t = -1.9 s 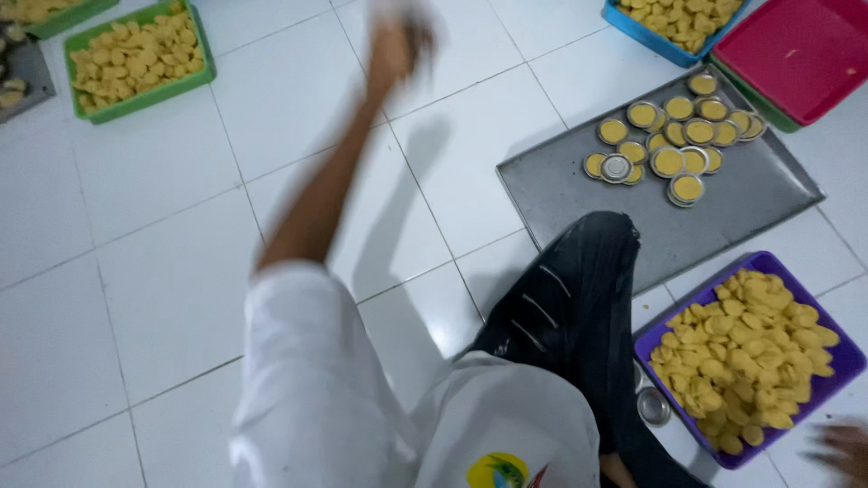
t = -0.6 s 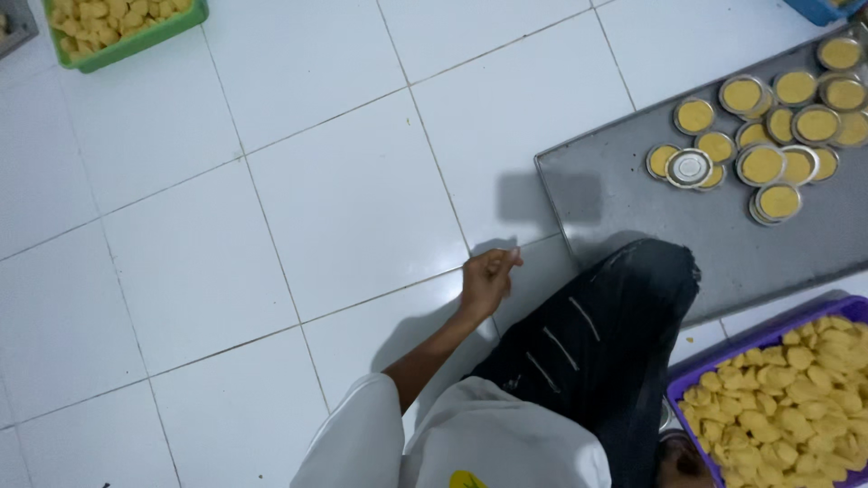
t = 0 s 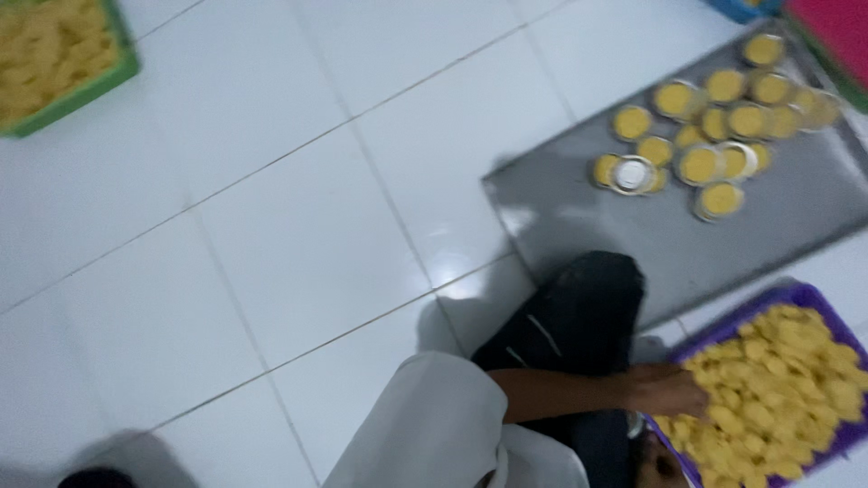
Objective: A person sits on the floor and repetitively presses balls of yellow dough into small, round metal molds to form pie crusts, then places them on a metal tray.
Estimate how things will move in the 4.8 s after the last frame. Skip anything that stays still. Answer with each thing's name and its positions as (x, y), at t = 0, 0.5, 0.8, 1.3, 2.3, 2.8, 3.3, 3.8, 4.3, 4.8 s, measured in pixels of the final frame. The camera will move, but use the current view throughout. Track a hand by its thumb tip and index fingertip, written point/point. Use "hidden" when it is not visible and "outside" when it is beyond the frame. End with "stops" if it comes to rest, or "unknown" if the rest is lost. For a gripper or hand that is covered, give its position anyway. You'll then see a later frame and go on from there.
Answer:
round metal mold: hidden hidden (568, 371) (571, 370) (569, 356) (558, 350) (535, 325) (452, 92) stops
yellow dough piece: hidden hidden hidden hidden (600, 375) (590, 371) (570, 351) hidden hidden hidden
left hand: (715, 432)/(695, 423) (586, 355)/(592, 342) (579, 302)/(582, 272) (646, 286)/(638, 273) (611, 385)/(603, 384) (590, 386)/(594, 383) (554, 339)/(543, 375) (597, 376)/(586, 375) (612, 271)/(625, 262) (640, 282)/(644, 269)
right hand: (645, 429)/(647, 434) (579, 388)/(596, 396) (589, 383)/(588, 386) (602, 383)/(604, 381) (606, 379)/(610, 372) (603, 376)/(601, 368) (568, 388)/(579, 360) (553, 346)/(565, 352) (577, 359)/(575, 349) (583, 365)/(580, 353)

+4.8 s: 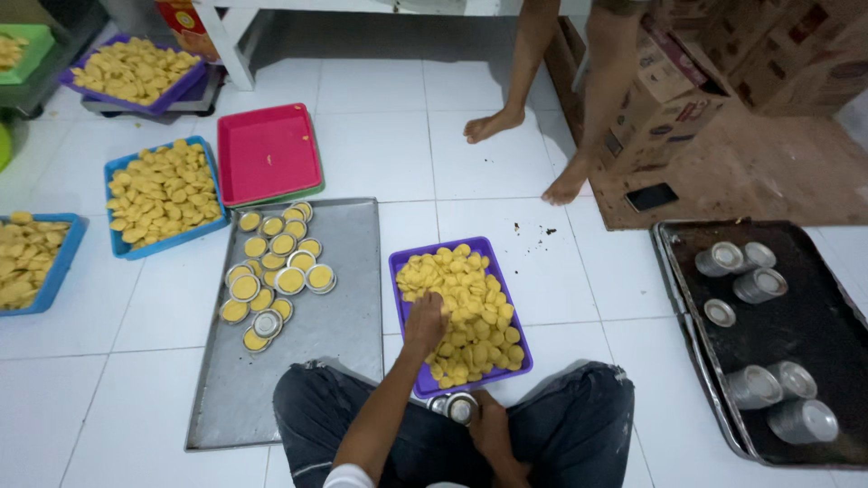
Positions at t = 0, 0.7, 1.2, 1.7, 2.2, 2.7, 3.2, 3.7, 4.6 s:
round metal mold: (461, 408) (461, 409) (469, 404) (463, 401) (457, 405) (302, 305) stops
round metal mold: hidden hidden hidden hidden hidden (455, 405) (454, 406) (456, 406) (469, 389)
yellow dough piece: hidden hidden (438, 379) (463, 402) (457, 407) hidden hidden hidden hidden
left hand: (454, 315)/(446, 306) (449, 371)/(439, 360) (449, 376)/(445, 370) (465, 390)/(471, 398) (455, 395)/(459, 420) (415, 368)/(423, 372) (457, 359)/(441, 337) (468, 346)/(459, 334) (475, 390)/(480, 404)

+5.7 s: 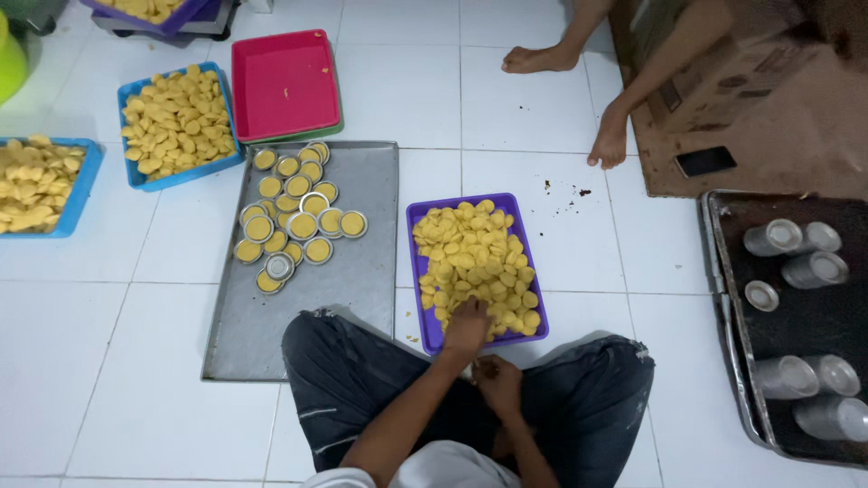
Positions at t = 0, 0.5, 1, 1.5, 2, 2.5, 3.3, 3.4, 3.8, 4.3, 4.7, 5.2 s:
round metal mold: hidden (472, 369) (474, 363) (495, 336) (490, 348) (492, 355) (459, 342) (404, 288) (321, 237) stops
yellow dough piece: hidden hidden (458, 286) (483, 329) (489, 345) (491, 356) (460, 341) (405, 288) hidden hidden hidden hidden
left hand: (503, 320)/(492, 302) (475, 279)/(468, 283) (453, 277)/(454, 279) (489, 328)/(493, 332) (494, 344)/(496, 349) (486, 342)/(494, 356) (452, 350)/(456, 342) (421, 325)/(434, 312) (494, 314)/(470, 279) (468, 308)/(459, 301) (438, 310)/(437, 295) (439, 301)/(438, 295)
right hand: (473, 365)/(472, 362) (480, 363)/(481, 355) (485, 362)/(483, 355) (514, 335)/(510, 333) (497, 345)/(496, 338) (499, 341)/(500, 350) (466, 368)/(464, 346) (461, 372)/(468, 350) (465, 363)/(470, 355) (461, 365)/(463, 350) (448, 350)/(462, 341) (454, 350)/(450, 338)

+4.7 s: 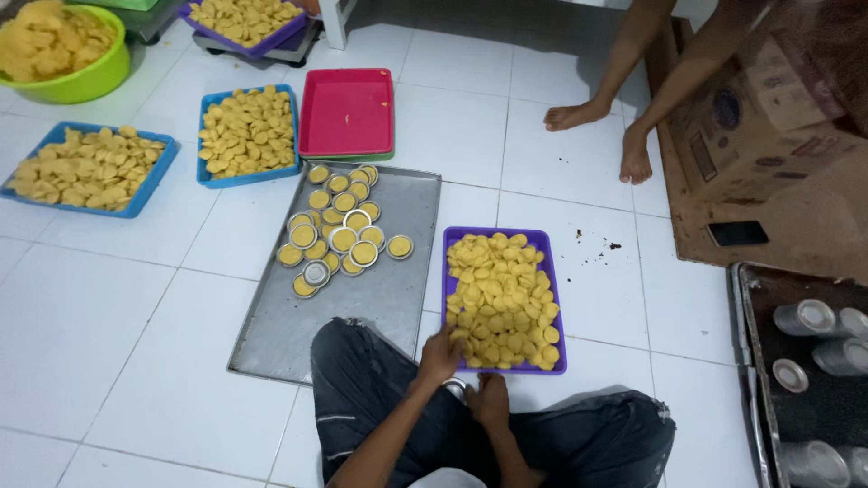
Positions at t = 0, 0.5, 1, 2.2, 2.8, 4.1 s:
round metal mold: hidden (463, 386) (478, 383) (487, 368) (489, 380) (386, 270)
yellow dough piece: (460, 333) (454, 330) (453, 335) (487, 371) (489, 383) hidden
left hand: (464, 341)/(464, 327) (467, 333)/(466, 326) (460, 335)/(464, 326) (496, 369)/(495, 378) (487, 370)/(499, 375) (487, 342)/(478, 325)
right hand: (466, 385)/(481, 377) (472, 385)/(469, 373) (491, 386)/(490, 365) (498, 365)/(496, 362) (494, 368)/(499, 376) (482, 387)/(491, 378)

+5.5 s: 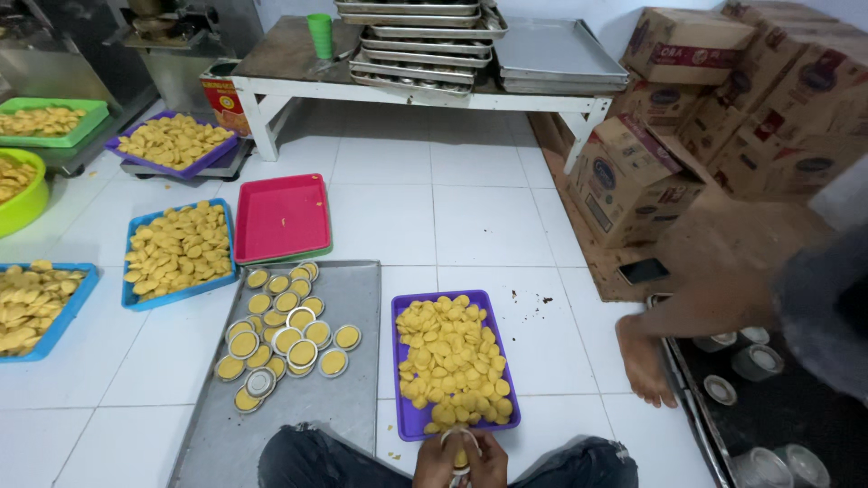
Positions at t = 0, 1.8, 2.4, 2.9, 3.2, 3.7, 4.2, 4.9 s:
round metal mold: (460, 449) (286, 339) stops
round metal mold: hidden hidden (462, 428) (466, 422) (475, 422) (456, 471) (300, 349) (300, 349)
left hand: (458, 440)/(467, 452) (441, 428)/(435, 423) (456, 430)/(456, 438) (461, 438)/(460, 432) (466, 431)/(469, 437) (448, 458)/(461, 450) (440, 405)/(427, 400) (435, 393)/(432, 387)

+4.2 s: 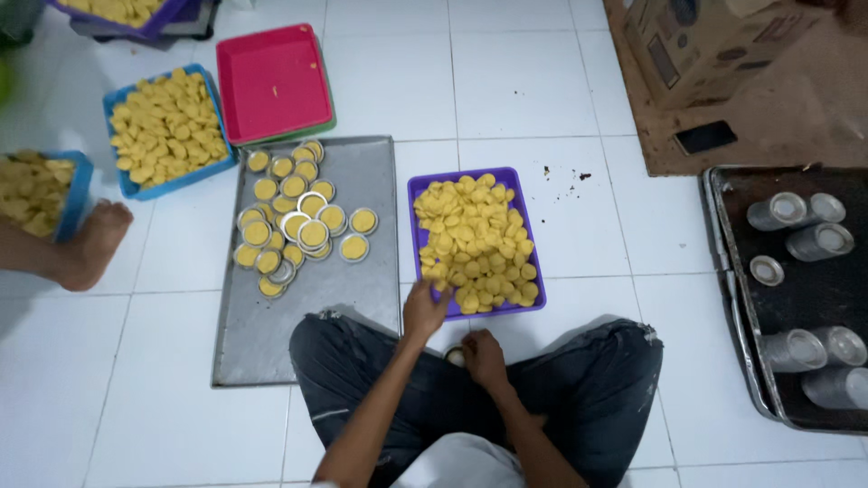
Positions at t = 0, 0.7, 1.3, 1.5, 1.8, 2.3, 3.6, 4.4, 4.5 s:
round metal mold: (457, 357) (465, 352) (476, 338) (479, 339) (479, 331) (424, 305) (310, 246) stops
round metal mold: hidden hidden hidden (440, 339) (440, 339) (440, 339) (455, 345) (465, 339) (463, 340)
yellow dough piece: hidden hidden (477, 338) (483, 340) (479, 331) (423, 305) hidden hidden hidden
left hand: (457, 291)/(443, 285) (450, 279)/(448, 273) (481, 330)/(480, 332) (486, 332)/(480, 336) (484, 328)/(489, 330) (426, 313)/(438, 315) (451, 303)/(448, 313) (477, 332)/(477, 327) (477, 332)/(477, 326)
right hand: (461, 347)/(464, 342) (472, 354)/(476, 354) (497, 333)/(487, 334) (497, 329)/(484, 341) (489, 330)/(484, 320) (464, 336)/(462, 339) (475, 335)/(475, 324) (487, 323)/(487, 327) (484, 332)/(486, 322)

